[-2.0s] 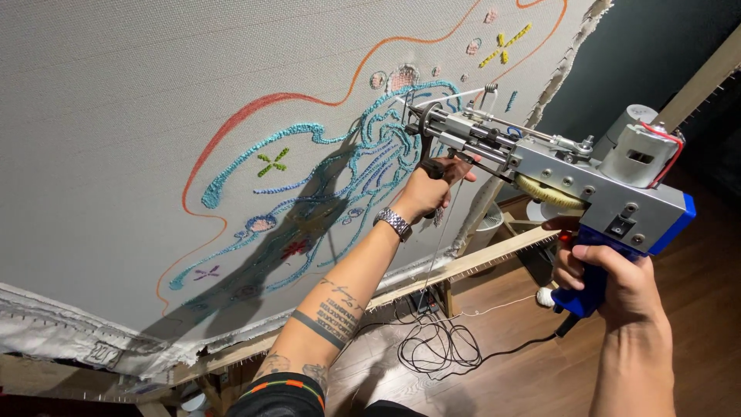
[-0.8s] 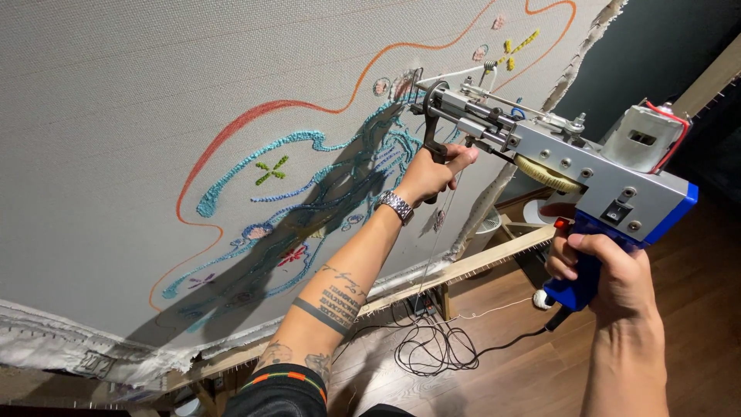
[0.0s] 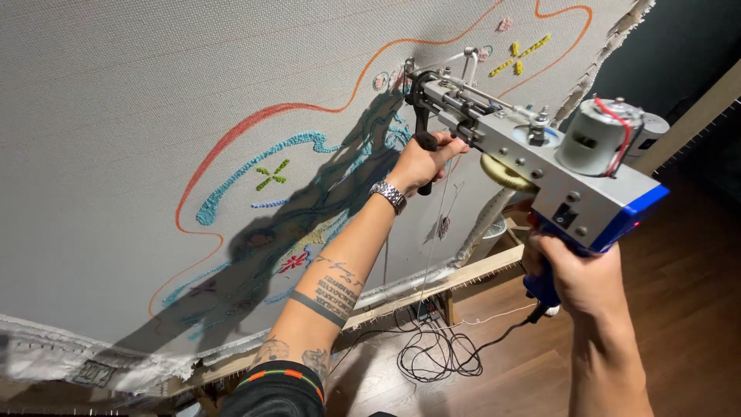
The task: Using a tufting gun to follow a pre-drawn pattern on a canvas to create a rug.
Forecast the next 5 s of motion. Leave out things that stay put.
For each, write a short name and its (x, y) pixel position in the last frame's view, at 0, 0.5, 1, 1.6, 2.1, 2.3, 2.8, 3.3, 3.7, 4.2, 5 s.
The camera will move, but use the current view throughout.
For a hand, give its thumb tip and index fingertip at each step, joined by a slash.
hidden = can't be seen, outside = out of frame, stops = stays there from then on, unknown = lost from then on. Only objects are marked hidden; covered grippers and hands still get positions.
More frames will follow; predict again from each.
silver and blue tufting gun: (546, 176) (508, 174) (502, 169) (555, 167) (610, 183) (601, 185) (597, 184) (624, 194) (642, 195) (628, 198) (582, 172)
white yarn strand: (446, 191) (431, 189) (423, 191) (451, 195) (463, 215) (459, 212) (454, 212) (469, 216) (480, 222) (480, 222) (455, 208)
left hand: (462, 141)/(464, 149) (431, 140)/(427, 138) (435, 128)/(426, 131) (444, 152)/(457, 147) (484, 173)/(486, 176) (483, 173)/(479, 176) (481, 174)/(476, 179) (492, 170)/(497, 157) (418, 84)/(428, 84) (446, 150)/(464, 132) (479, 157)/(485, 163)
right hand: (534, 234)/(531, 226) (483, 222)/(487, 241) (492, 220)/(492, 208) (551, 234)/(558, 227) (605, 264)/(612, 255) (599, 267)/(592, 243) (596, 264)/(595, 249) (624, 278)/(610, 266) (635, 279)/(626, 287) (627, 277)/(626, 257) (587, 249)/(579, 232)

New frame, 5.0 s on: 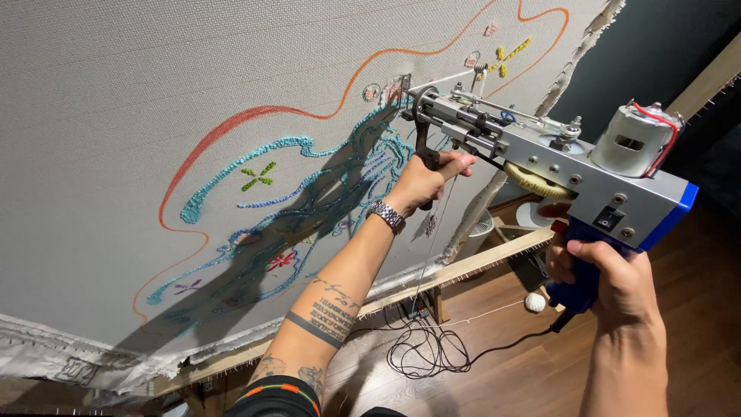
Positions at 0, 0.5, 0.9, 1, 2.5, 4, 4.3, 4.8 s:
silver and blue tufting gun: (567, 171) (552, 162) (501, 170) (497, 168) (570, 181) (586, 188) (565, 176) (562, 173)
white yarn strand: (446, 208) (445, 202) (422, 203) (417, 201) (452, 209) (463, 212) (451, 217) (447, 219)
left hand: (468, 158)/(475, 164) (469, 150)/(467, 158) (439, 143)/(438, 145) (432, 141)/(432, 143) (473, 151)/(481, 158) (424, 139)/(437, 127) (472, 164)/(473, 154) (476, 169)/(469, 172)
right hand: (573, 245)/(565, 229) (558, 232)/(545, 223) (489, 228)/(492, 230) (481, 224)/(483, 230) (566, 257)/(566, 239) (586, 266)/(584, 241) (570, 257)/(573, 242) (566, 251)/(564, 229)

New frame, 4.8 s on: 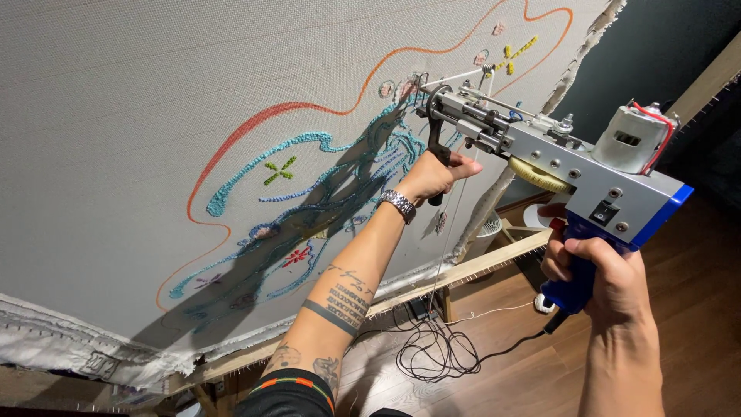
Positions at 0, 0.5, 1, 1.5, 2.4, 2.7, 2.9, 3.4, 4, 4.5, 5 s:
silver and blue tufting gun: (565, 170) (538, 163) (485, 167) (485, 163) (559, 174) (590, 185) (599, 181) (569, 174) (558, 167) (536, 158) (507, 167)
white yarn strand: (455, 214) (447, 207) (429, 196) (437, 191) (471, 207) (475, 212) (479, 220) (459, 223) (458, 223) (458, 207) (449, 199)
left hand: (482, 167)/(475, 171) (477, 155)/(473, 156) (427, 144)/(420, 140) (426, 133)/(420, 132) (472, 155)/(474, 159) (493, 169)/(494, 166) (494, 172)/(489, 171) (475, 181)/(468, 183) (471, 174)/(463, 179) (472, 158)/(463, 161) (448, 143)/(442, 144)
right hand: (569, 243)/(567, 223) (537, 231)/(541, 214) (461, 224)/(462, 215) (458, 215)/(455, 202) (553, 250)/(551, 241) (583, 264)/(590, 252) (592, 266)/(607, 262) (573, 255)/(560, 237) (563, 247)/(563, 234) (532, 235)/(522, 216) (496, 226)/(491, 217)

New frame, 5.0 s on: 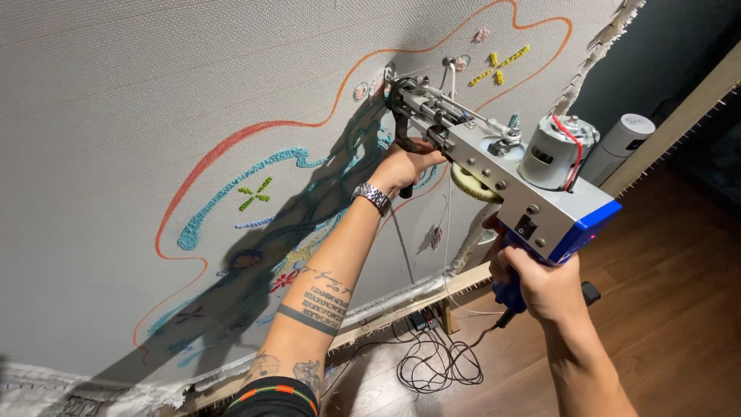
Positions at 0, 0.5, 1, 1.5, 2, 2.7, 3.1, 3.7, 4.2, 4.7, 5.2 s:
silver and blue tufting gun: (509, 183) (507, 178) (544, 183) (580, 205) (620, 223) (616, 226) (604, 225) (607, 229) (569, 231) (568, 241) (573, 244)
white yarn strand: (448, 220) (439, 207) (480, 223) (471, 252) (508, 270) (508, 270) (508, 270) (508, 270) (470, 272) (467, 271) (461, 273)
left hand: (445, 155)/(439, 156) (442, 143)/(429, 148) (468, 162)/(468, 159) (487, 182)/(467, 179) (422, 132)/(423, 117) (403, 114)/(402, 119) (414, 115)/(412, 135) (434, 189)/(439, 168) (465, 213)/(464, 213) (442, 230)/(443, 216) (467, 221)/(448, 235)
right hand: (500, 251)/(494, 242) (503, 241)/(502, 240) (543, 265)/(533, 240) (586, 299)/(578, 275) (620, 321)/(589, 284) (615, 322)/(606, 296) (606, 319)/(589, 285) (608, 322)/(603, 293) (598, 311)/(579, 280) (576, 302)/(571, 289) (584, 303)/(576, 294)

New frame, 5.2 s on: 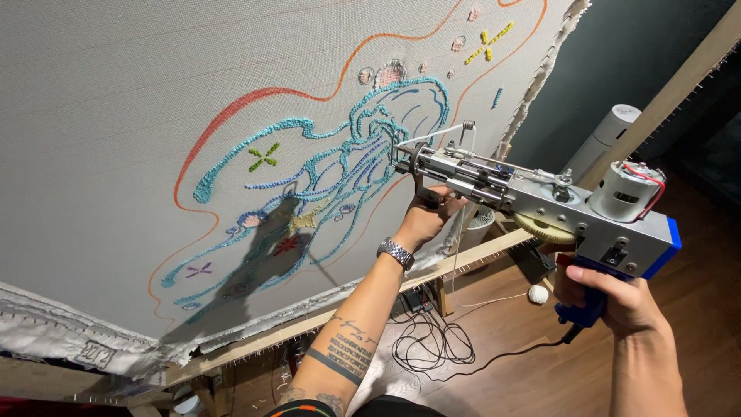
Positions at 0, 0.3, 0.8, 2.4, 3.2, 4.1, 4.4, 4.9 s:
silver and blue tufting gun: (564, 218) (567, 219) (552, 217) (418, 210) (472, 189) (574, 187) (592, 182) (591, 171)
white yarn strand: (457, 243) (456, 245) (458, 250) (617, 174) (567, 368) (443, 233) (465, 211) (461, 206)
left hand: (464, 198)/(446, 212) (469, 199)/(458, 210) (455, 209)/(453, 208) (372, 218)/(370, 229) (407, 200)/(417, 208) (460, 173)/(453, 164) (473, 160)/(462, 150) (471, 151)/(462, 146)
right hand: (572, 271)/(565, 264) (575, 272)/(567, 262) (623, 298)/(563, 260) (613, 134)/(589, 132) (597, 250)/(537, 222) (570, 232)/(576, 250) (584, 225)/(590, 241) (580, 218)/(586, 215)

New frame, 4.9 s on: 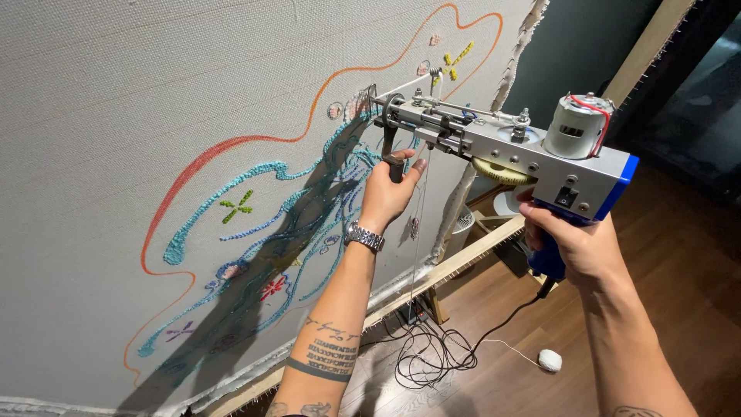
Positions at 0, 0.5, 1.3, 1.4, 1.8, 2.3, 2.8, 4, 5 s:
silver and blue tufting gun: (527, 164) (479, 158) (451, 156) (450, 156) (443, 152) (431, 148) (474, 155) (540, 169) (547, 187)
white yarn strand: (418, 214) (400, 211) (393, 197) (387, 208) (384, 205) (379, 201) (403, 199) (416, 225) (435, 221)
left hand: (421, 162)/(414, 158) (396, 148)/(398, 143) (390, 134)/(395, 132) (390, 134)/(395, 132) (386, 129)/(389, 126) (373, 127)/(378, 117) (385, 161)/(405, 142) (424, 181)/(429, 182) (344, 120)/(340, 92)
right hand: (523, 208)/(528, 204) (478, 206)/(492, 187) (442, 198)/(466, 159) (444, 198)/(466, 159) (443, 189)/(457, 160) (437, 188)/(444, 170) (476, 198)/(490, 188) (548, 236)/(539, 215) (545, 246)/(549, 261)

